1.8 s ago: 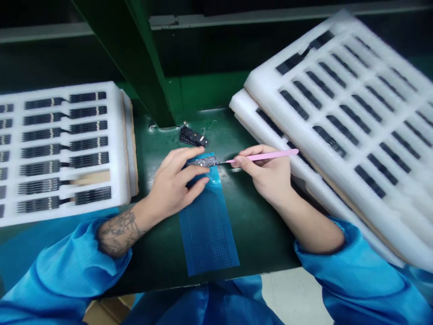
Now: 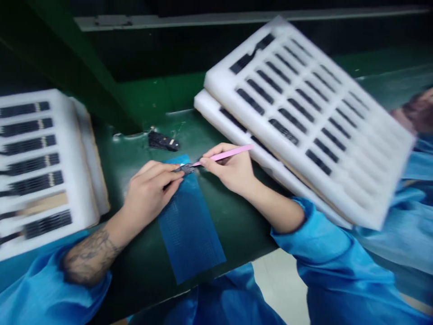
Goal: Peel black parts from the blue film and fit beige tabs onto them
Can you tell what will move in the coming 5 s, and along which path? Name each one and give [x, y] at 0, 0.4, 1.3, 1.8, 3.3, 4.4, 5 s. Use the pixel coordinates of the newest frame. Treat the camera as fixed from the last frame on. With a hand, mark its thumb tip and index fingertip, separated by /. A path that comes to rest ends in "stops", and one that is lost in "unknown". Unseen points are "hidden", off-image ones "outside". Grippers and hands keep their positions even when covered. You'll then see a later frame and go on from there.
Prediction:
pink tweezers: [222, 155] [221, 158] [220, 173] [219, 173] [220, 171] [220, 172] [224, 163]
blue film sheet: [189, 221] [189, 221] [192, 214] [193, 214] [193, 214] [193, 213] [186, 221]
left hand: [178, 180]/[180, 178] [177, 180]/[181, 177] [187, 196]/[185, 187] [187, 195]/[186, 187] [187, 193]/[185, 187] [186, 192]/[186, 187] [177, 183]/[178, 175]
right hand: [195, 163]/[201, 161] [196, 163]/[203, 163] [197, 187]/[201, 184] [196, 187]/[199, 185] [196, 185]/[201, 182] [194, 186]/[200, 183] [200, 171]/[207, 171]

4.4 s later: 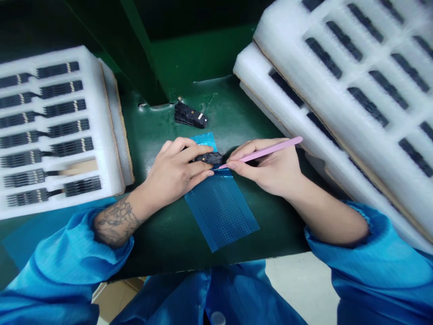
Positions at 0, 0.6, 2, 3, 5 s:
pink tweezers: [260, 153] [269, 142] [265, 143] [265, 144] [236, 149]
blue film sheet: [218, 196] [212, 203] stops
flat black plastic part: [208, 159] [206, 155] [210, 160] [209, 160] [196, 137]
left hand: [212, 173]/[211, 168] [203, 162]/[206, 153] [209, 165]/[208, 162] [207, 166]/[208, 164] unknown
right hand: [225, 167]/[232, 164] [234, 150]/[242, 151] [230, 150]/[236, 150] [229, 151]/[235, 150] [224, 158]/[224, 150]

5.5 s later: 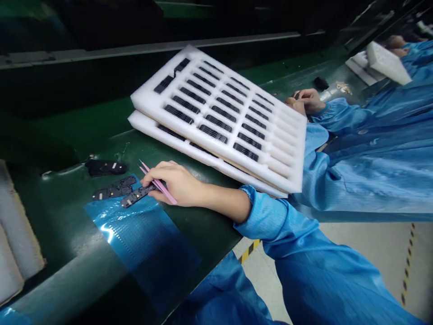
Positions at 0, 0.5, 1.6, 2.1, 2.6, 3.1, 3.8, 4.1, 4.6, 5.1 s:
pink tweezers: [158, 183] [178, 169] [174, 184] [174, 184] [174, 184] [174, 184] [177, 168] [177, 167] [178, 167] [174, 169]
blue film sheet: [143, 242] [143, 242] [156, 230] [156, 230] [157, 230] [157, 230] [152, 242] stops
right hand: [151, 193]/[145, 188] [168, 164]/[151, 167] [154, 205]/[157, 200] [154, 204]/[156, 200] [154, 205]/[157, 200] [154, 206]/[156, 200] [154, 178]/[161, 177] [156, 178]/[160, 177] [155, 178]/[160, 177] [160, 171]/[157, 166]

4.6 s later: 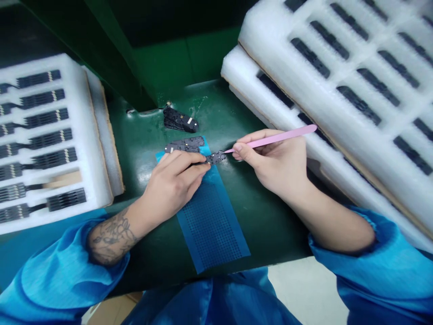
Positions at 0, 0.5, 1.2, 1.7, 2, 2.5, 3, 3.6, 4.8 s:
pink tweezers: [271, 140] [279, 141] [243, 153] [244, 154] [245, 156] [288, 135] [268, 161] [260, 161] [258, 163]
flat black plastic part: [210, 160] [212, 162] [183, 148] [185, 141] stops
left hand: [203, 173]/[209, 169] [199, 174]/[204, 172] [171, 156]/[177, 151] [179, 153]/[184, 145] [181, 156]/[186, 147] [207, 194]/[206, 177] [208, 185]/[208, 173] [206, 182]/[209, 174] [208, 181]/[209, 175]
right hand: [232, 146]/[236, 146] [257, 139]/[250, 130] [226, 165]/[229, 154] [226, 163]/[229, 153] [229, 162]/[233, 154] [264, 140]/[237, 133] [235, 180]/[232, 167] [225, 175]/[226, 171] [224, 178]/[224, 173]

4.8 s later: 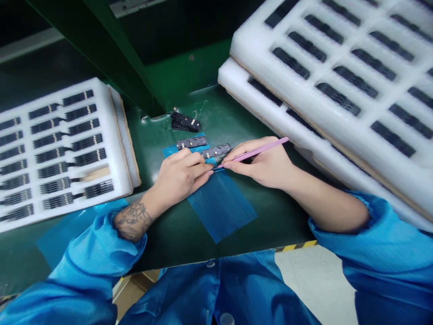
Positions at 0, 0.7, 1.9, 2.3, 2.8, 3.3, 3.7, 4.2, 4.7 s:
pink tweezers: [252, 153] [270, 134] [266, 135] [271, 133] [241, 143] [237, 149] [245, 150] [239, 148] [253, 157]
blue film sheet: [214, 191] [204, 198] stops
flat black plastic part: [216, 152] [217, 150] [216, 152] [220, 150] [209, 146] [199, 142] [191, 139] stops
flat black plastic part: hidden hidden hidden hidden [224, 151] [214, 155] [216, 154] [217, 156] [211, 154]
left hand: [211, 173]/[212, 168] [212, 174]/[216, 156] [209, 171]/[216, 157] [209, 170]/[215, 157] [206, 166]/[222, 148] unknown
right hand: [223, 167]/[224, 164] [238, 139]/[240, 137] [235, 141]/[236, 139] [237, 136]/[236, 137] [227, 157]/[224, 147] [224, 160]/[229, 155] [227, 160]/[234, 157] [226, 157]/[225, 151] [229, 168]/[226, 160]

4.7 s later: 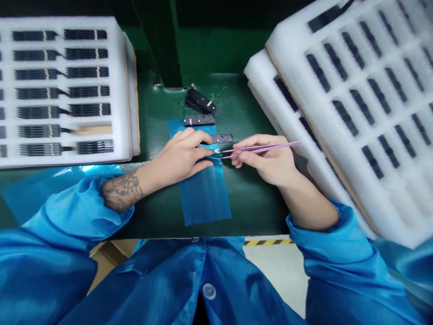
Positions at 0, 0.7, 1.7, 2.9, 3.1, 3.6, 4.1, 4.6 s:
pink tweezers: [261, 149] [253, 150] [252, 149] [267, 132] [267, 132] [270, 131] [256, 137] [257, 140]
flat black plastic part: [219, 139] [219, 139] [219, 139] [217, 139] [218, 139] [216, 141] [202, 121] [194, 136]
left hand: [211, 164]/[212, 154] [213, 159]/[213, 156] [213, 158]/[211, 156] [212, 161]/[217, 147] [212, 161]/[217, 148] [211, 157]/[216, 147] [195, 132]/[200, 129] [190, 147]/[192, 144]
right hand: [236, 155]/[234, 147] [225, 155]/[226, 152] [225, 155]/[226, 154] [240, 131]/[244, 134] [239, 131]/[243, 133] [246, 128]/[247, 128] [241, 136]/[239, 132] [239, 140]/[238, 135]

